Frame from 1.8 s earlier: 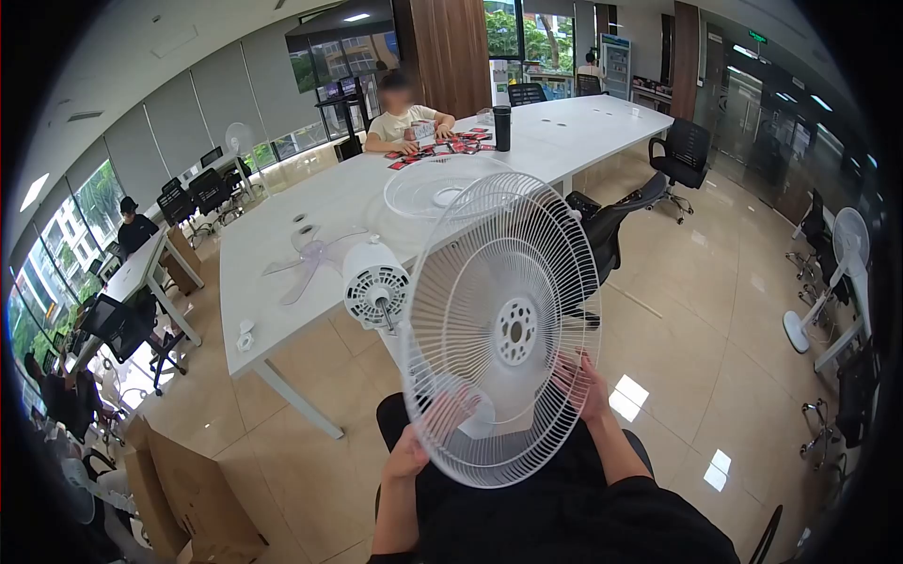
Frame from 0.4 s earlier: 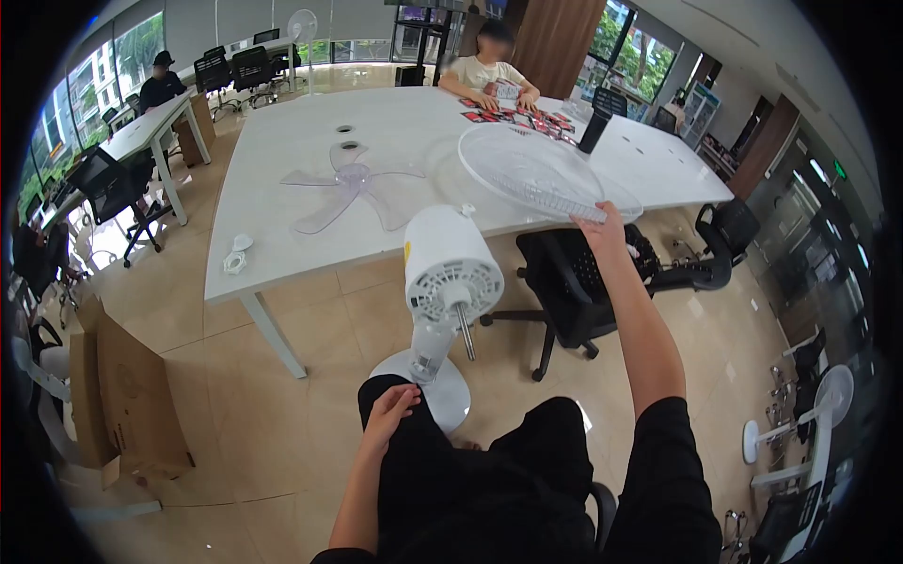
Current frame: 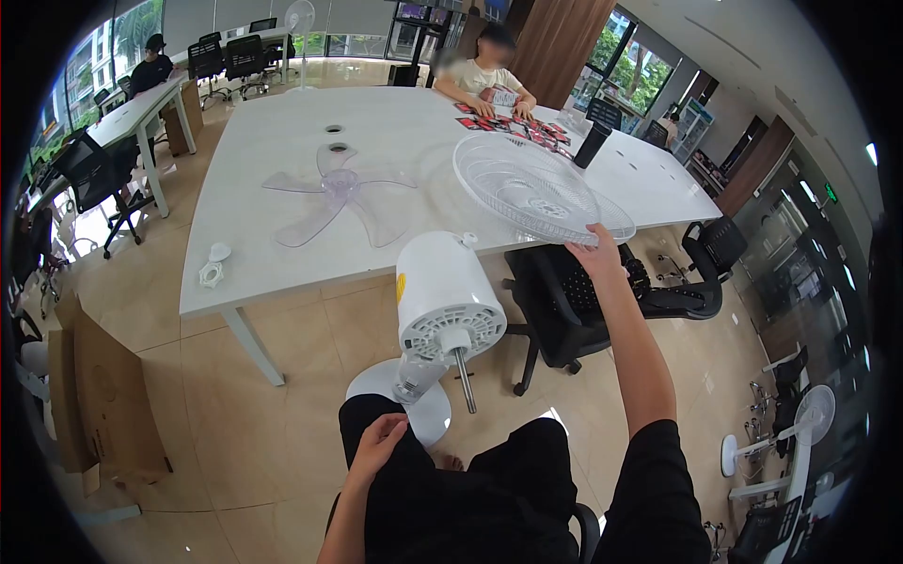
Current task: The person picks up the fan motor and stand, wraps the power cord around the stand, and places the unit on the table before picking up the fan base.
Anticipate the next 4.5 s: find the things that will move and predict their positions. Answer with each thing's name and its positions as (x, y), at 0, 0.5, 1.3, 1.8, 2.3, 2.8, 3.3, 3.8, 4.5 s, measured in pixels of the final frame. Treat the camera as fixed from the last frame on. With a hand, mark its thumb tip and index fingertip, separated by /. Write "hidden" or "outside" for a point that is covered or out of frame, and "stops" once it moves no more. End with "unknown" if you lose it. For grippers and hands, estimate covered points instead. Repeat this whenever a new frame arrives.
left hand: (403, 424)/(407, 419) (407, 426)/(408, 419) (404, 425)/(405, 417) (402, 427)/(387, 403) (451, 358)/(425, 329) (452, 362)/(430, 336) (459, 365)/(435, 337) stops
right hand: (592, 222)/(588, 222) (493, 461)/(497, 440) (469, 371)/(472, 334) (513, 314)/(473, 229) (486, 282)/(452, 231) (480, 268)/(473, 239) (472, 239)/(481, 240) (473, 256)/(454, 222) (501, 292)/(496, 262)

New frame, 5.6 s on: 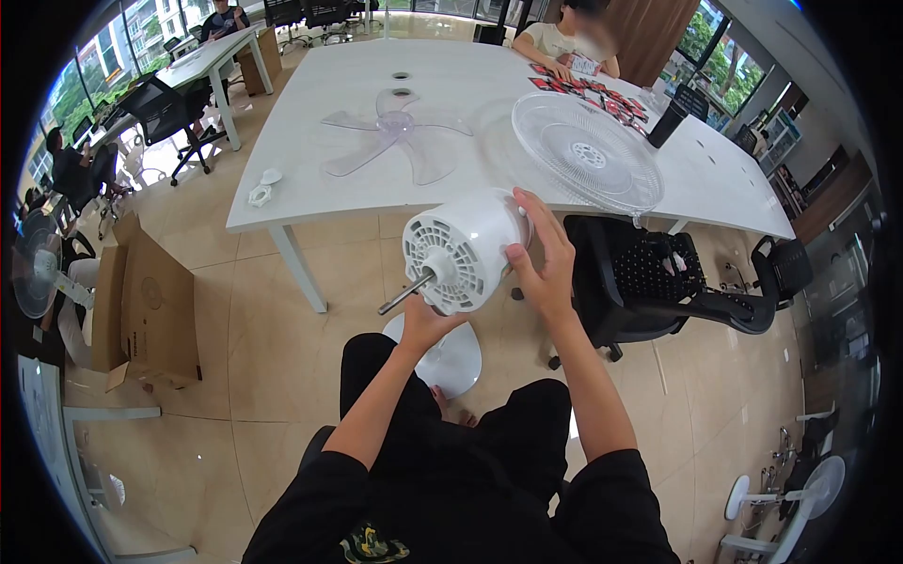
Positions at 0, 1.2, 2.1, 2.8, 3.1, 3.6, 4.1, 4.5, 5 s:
white fan motor and stand column: (460, 257) (433, 258) (485, 282) (497, 260) stops
white power cord with plug: hidden hidden hidden (506, 333) (483, 331) stops
left hand: (465, 309)/(454, 281) (456, 315)/(447, 284) (492, 337)/(491, 308) (512, 318)/(508, 271) (514, 317)/(506, 278) stops
right hand: (500, 246)/(520, 197) (476, 408)/(479, 400) (489, 379)/(500, 363) (504, 331)/(509, 316) (489, 340)/(483, 326) stops

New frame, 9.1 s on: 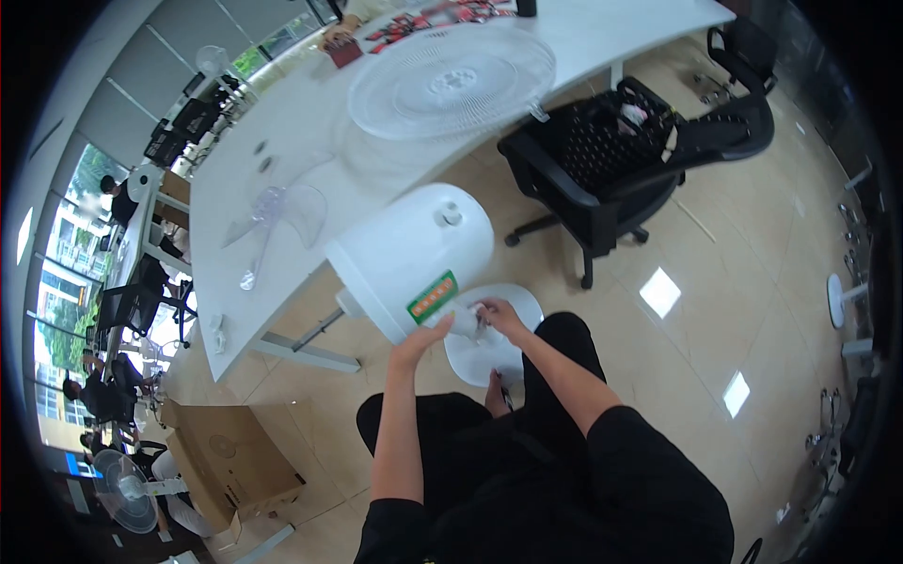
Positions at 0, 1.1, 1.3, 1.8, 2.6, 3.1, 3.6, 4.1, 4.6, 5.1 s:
white fan motor and stand column: (415, 268) (438, 261) (439, 261) (439, 261) (436, 246) (438, 247) (435, 264) (414, 271) stops
left hand: (451, 320)/(435, 295) (455, 321)/(436, 287) (453, 323)/(432, 285) (450, 322)/(432, 283) (452, 322)/(412, 265) (452, 322)/(416, 266) (454, 324)/(440, 295) stops

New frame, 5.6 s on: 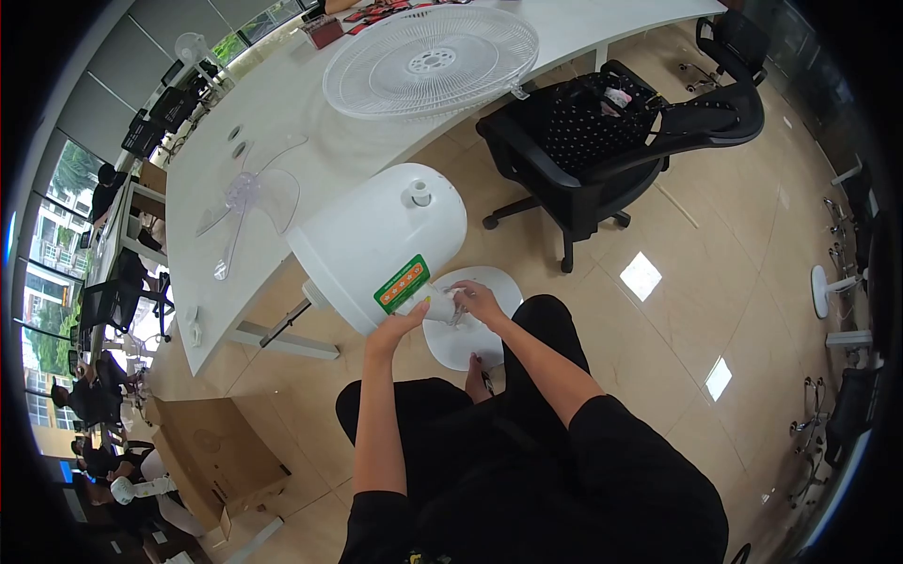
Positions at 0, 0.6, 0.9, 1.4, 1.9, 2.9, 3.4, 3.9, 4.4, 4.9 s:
white fan motor and stand column: (387, 254) (392, 252) (392, 252) (386, 254) (388, 255) (357, 282) (283, 304) (264, 433) (259, 502) (317, 539)
white power cord with plug: hidden hidden hidden hidden hidden (458, 302) (443, 309) (418, 321) (454, 389) (527, 379)
left hand: (427, 305)/(408, 278) (428, 305)/(413, 279) (429, 306)/(412, 279) (428, 306)/(410, 279) (429, 306)/(410, 280) (421, 300)/(388, 268) (359, 338)/(320, 289) (332, 431)/(280, 398) (331, 511)/(278, 479) (348, 548)/(305, 516)
right hand: (455, 297)/(452, 289) (455, 296)/(449, 289) (458, 295)/(450, 288) (457, 295)/(451, 289) (459, 298)/(449, 288) (479, 316)/(477, 302) (453, 313)/(459, 297) (440, 321)/(442, 305) (467, 387)/(459, 366) (542, 368)/(540, 349)

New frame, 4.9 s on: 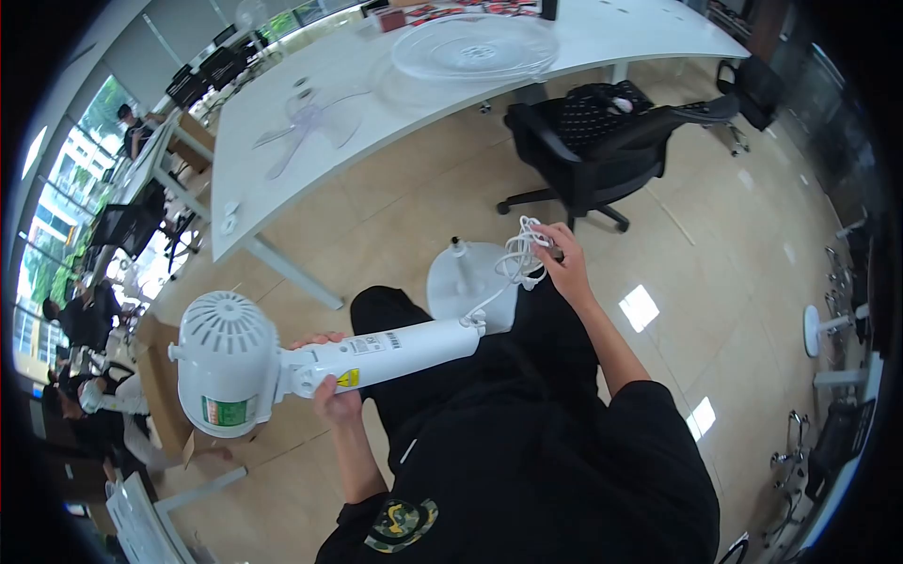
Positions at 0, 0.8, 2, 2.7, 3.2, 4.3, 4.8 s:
white fan motor and stand column: (303, 367) (415, 351) (415, 365) stops
white power cord with plug: (522, 257) (634, 313) (621, 288) (594, 319) (670, 303) (673, 329) (705, 272)
left hand: (331, 381)/(300, 341) (403, 345)/(412, 331) (389, 363)/(406, 355) (388, 362)/(405, 353) (389, 364)/(405, 354) (387, 362)/(405, 352) (381, 363)/(404, 353)
right hand: (535, 247)/(534, 231) (682, 287)/(677, 285) (687, 252)/(686, 246) (607, 315)/(608, 315) (721, 284)/(716, 286) (798, 261)/(797, 271) (845, 251)/(839, 253)

